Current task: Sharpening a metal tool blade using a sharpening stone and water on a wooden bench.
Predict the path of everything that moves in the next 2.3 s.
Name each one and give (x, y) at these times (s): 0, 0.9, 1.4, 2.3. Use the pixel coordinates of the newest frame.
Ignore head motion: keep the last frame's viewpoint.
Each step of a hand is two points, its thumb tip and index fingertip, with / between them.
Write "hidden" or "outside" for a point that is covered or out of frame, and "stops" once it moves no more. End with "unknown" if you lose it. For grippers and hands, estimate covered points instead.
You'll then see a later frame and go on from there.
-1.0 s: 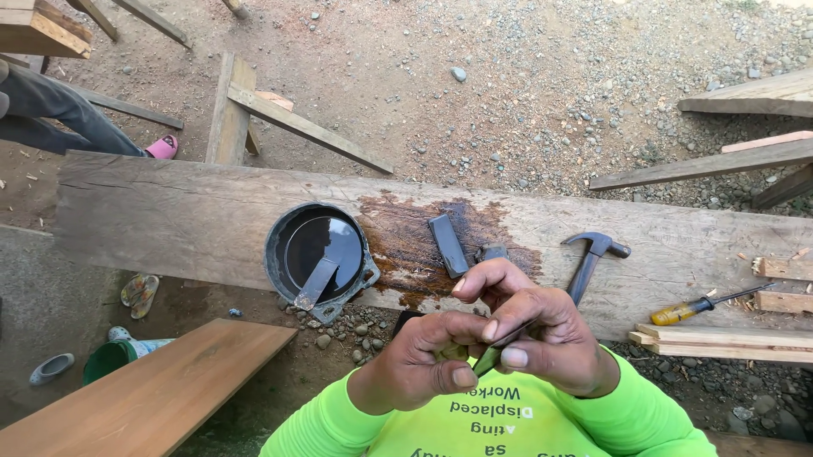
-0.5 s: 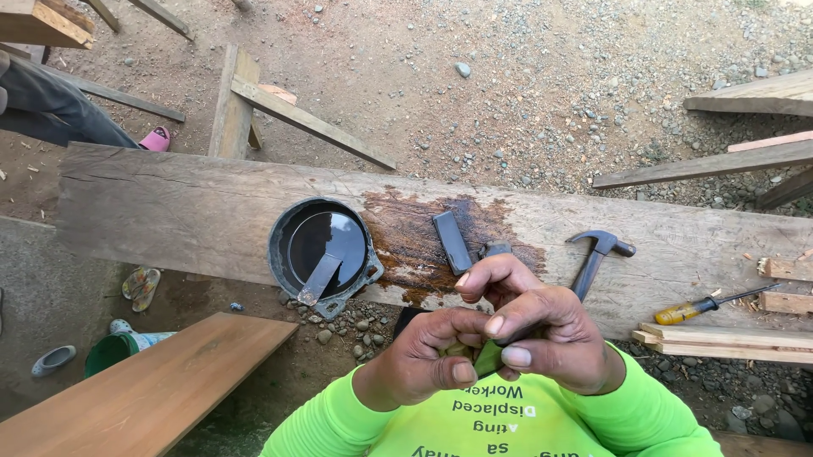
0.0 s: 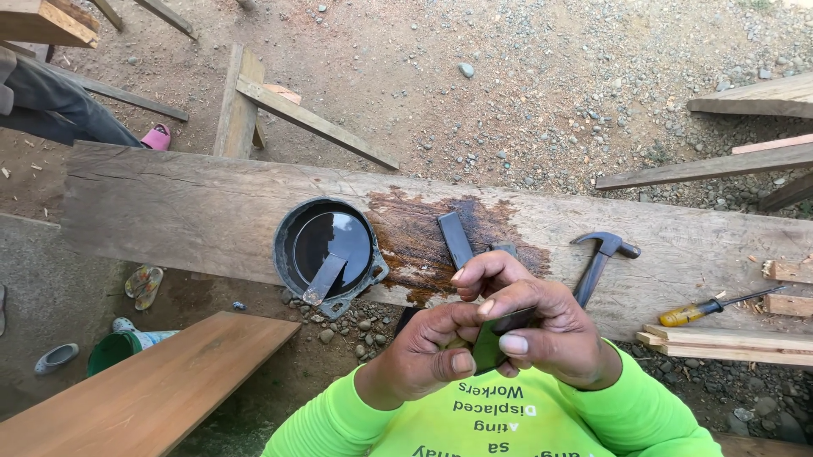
flat dark metal plane blade: (495, 340) (418, 287) (443, 302) (496, 289)
left hand: (459, 364)/(502, 317) (404, 285)/(420, 275) (433, 303)/(443, 293) (481, 296)/(495, 282)
right hand: (514, 349)/(491, 321) (501, 322)/(522, 292) (496, 289)/(525, 257) (565, 348)/(550, 341)

